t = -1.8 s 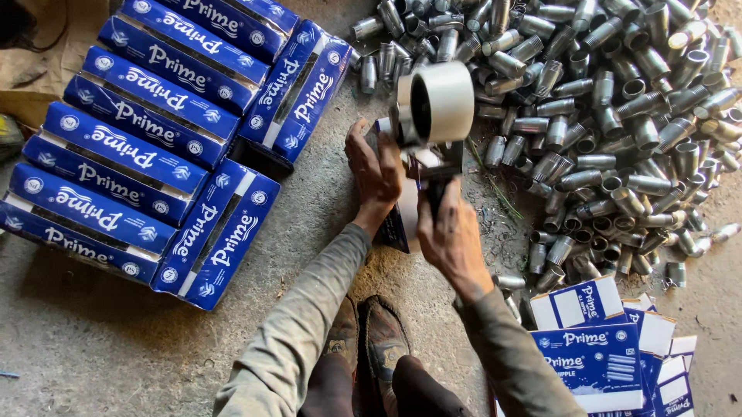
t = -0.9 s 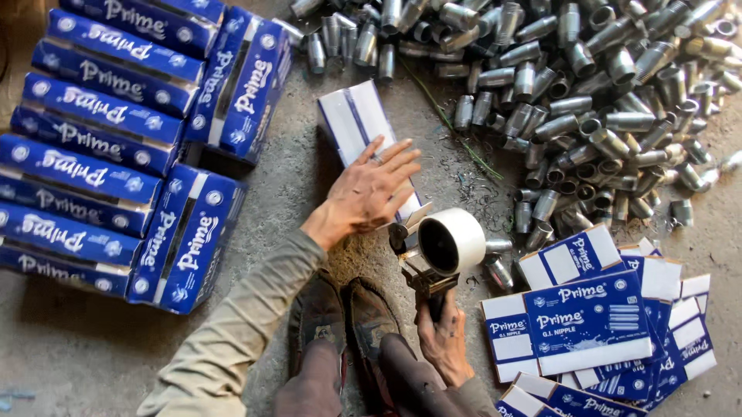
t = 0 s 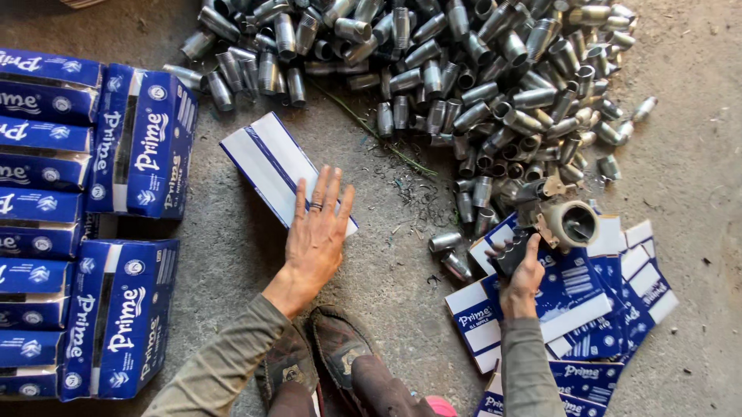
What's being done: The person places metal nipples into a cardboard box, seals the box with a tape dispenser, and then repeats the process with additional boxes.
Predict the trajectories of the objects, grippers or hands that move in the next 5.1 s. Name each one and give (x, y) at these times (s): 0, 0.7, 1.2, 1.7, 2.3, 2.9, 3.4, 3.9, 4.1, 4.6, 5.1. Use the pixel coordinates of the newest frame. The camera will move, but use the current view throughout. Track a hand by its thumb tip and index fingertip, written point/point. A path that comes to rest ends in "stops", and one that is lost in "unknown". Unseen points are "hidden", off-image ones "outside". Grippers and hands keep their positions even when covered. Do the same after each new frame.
tape dispenser: (552, 226) (568, 225) stops
blue Prime cardboard box: (285, 176) (303, 184) (295, 177) (295, 195) (306, 195) (298, 202) (277, 214) stops
left hand: (332, 241)/(351, 190) (280, 112)/(256, 136) (241, 110)/(245, 130) (214, 194)/(215, 191) (247, 195)/(231, 180) (234, 203)/(223, 188) (214, 222)/(194, 201) (210, 228)/(195, 210) stops
right hand: (539, 238)/(510, 246) (326, 253)/(324, 256) (340, 226)/(331, 214) (364, 175)/(362, 155) (496, 133)/(544, 74) (417, 154)/(452, 105) (474, 23)/outside (451, 39)/(484, 16) (447, 56)/(466, 38) (391, 45)/outside (359, 78)/outside

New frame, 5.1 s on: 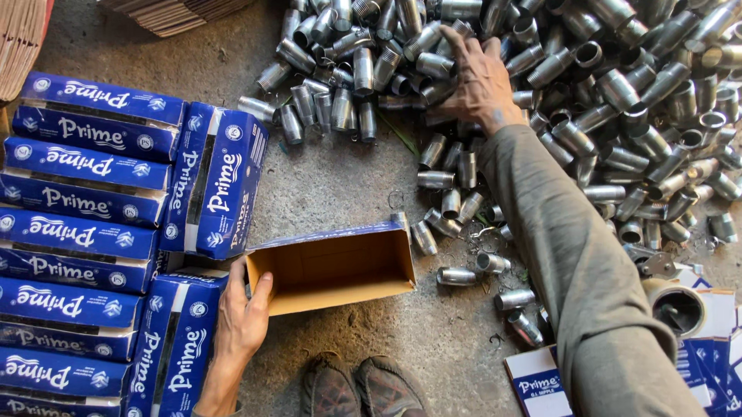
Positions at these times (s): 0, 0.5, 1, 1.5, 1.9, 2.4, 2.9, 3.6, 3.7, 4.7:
blue Prime cardboard box: (330, 269) (329, 271) (328, 271) (331, 284) (322, 294) (323, 301) (316, 291) (313, 296) stops
handful of metal nipples: hidden hidden hidden hidden (397, 216) (431, 222) (423, 223) (342, 292) (346, 281) hidden
left hand: (265, 276)/(254, 254) (264, 277)/(254, 256) (264, 278)/(254, 260) (262, 296)/(252, 272) (263, 310)/(236, 278) (292, 299)/(256, 268) (324, 309)/(307, 260) (324, 324)/(303, 249) stops
right hand: (429, 119)/(446, 29) (433, 115)/(431, 75) (421, 176)/(418, 150) (438, 186)/(443, 166) (408, 226)/(409, 212) (411, 242)/(431, 215) (418, 239)/(424, 220) (363, 290)/(343, 266) (369, 269)/(363, 265) (345, 274)/(346, 273)

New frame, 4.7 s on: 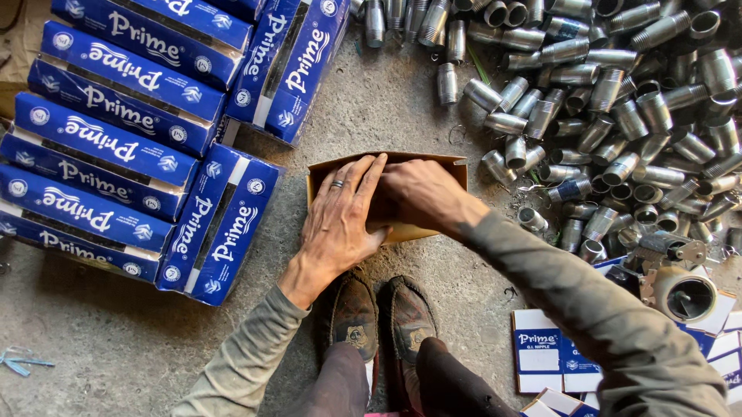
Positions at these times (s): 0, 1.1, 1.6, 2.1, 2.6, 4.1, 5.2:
handful of metal nipples: hidden hidden (525, 160) (507, 165) (488, 219) (376, 200) (388, 192)
left hand: (384, 230)/(385, 153) (390, 228)/(387, 156) (390, 222)/(387, 156) (392, 219)/(386, 160) (391, 220)/(387, 162) (338, 194)/(313, 155) (327, 190)/(318, 160)
right hand: (400, 195)/(400, 195) (486, 177)/(489, 163) (511, 163)/(533, 156) (494, 181)/(505, 164) (477, 245)/(485, 198) (395, 203)/(400, 202) (530, 237)/(526, 212)

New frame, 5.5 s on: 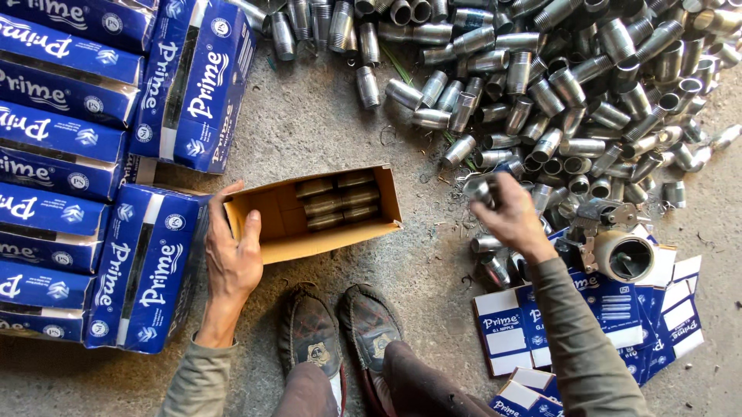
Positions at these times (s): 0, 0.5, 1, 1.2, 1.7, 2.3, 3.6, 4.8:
handful of metal nipples: (481, 191) (486, 153) (482, 119) (480, 114) (359, 135) (329, 139) (341, 161) (280, 224)
left hand: (252, 215)/(239, 185) (254, 216)/(241, 187) (257, 213)/(242, 185) (261, 213)/(242, 185) (337, 125)/(350, 86) (265, 93)/(316, 104) (250, 188)/(219, 152) (214, 206)/(232, 193)
right hand: (475, 207)/(477, 183) (459, 173)/(480, 140) (464, 117)/(483, 88) (462, 118)/(472, 104) (352, 134)/(351, 95) (341, 23)/(324, 73) (327, 179)/(315, 119) (304, 228)/(305, 224)

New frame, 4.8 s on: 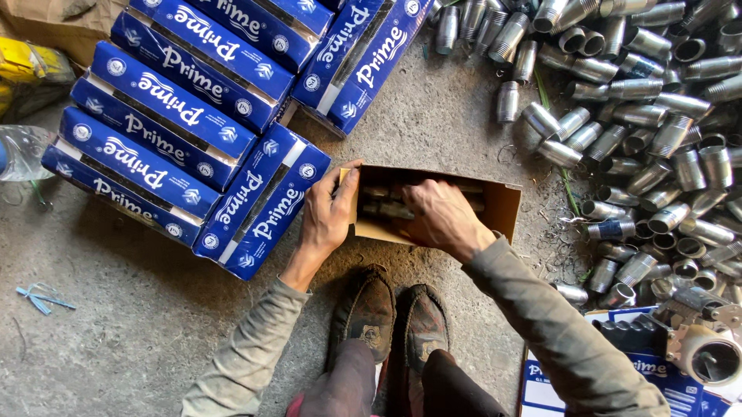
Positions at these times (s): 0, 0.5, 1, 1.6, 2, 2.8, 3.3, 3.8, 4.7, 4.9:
handful of metal nipples: hidden hidden hidden hidden (565, 134) (543, 128) (588, 133) (487, 215) (440, 213) (453, 209)
right hand: (409, 215)/(409, 212) (388, 210)/(392, 207) (393, 222)/(396, 207) (391, 213)/(391, 201) (417, 202)/(412, 183) (544, 136)/(559, 110) (564, 136)/(575, 113) (498, 231)/(476, 184) (453, 211)/(450, 202) (504, 110)/(520, 110)

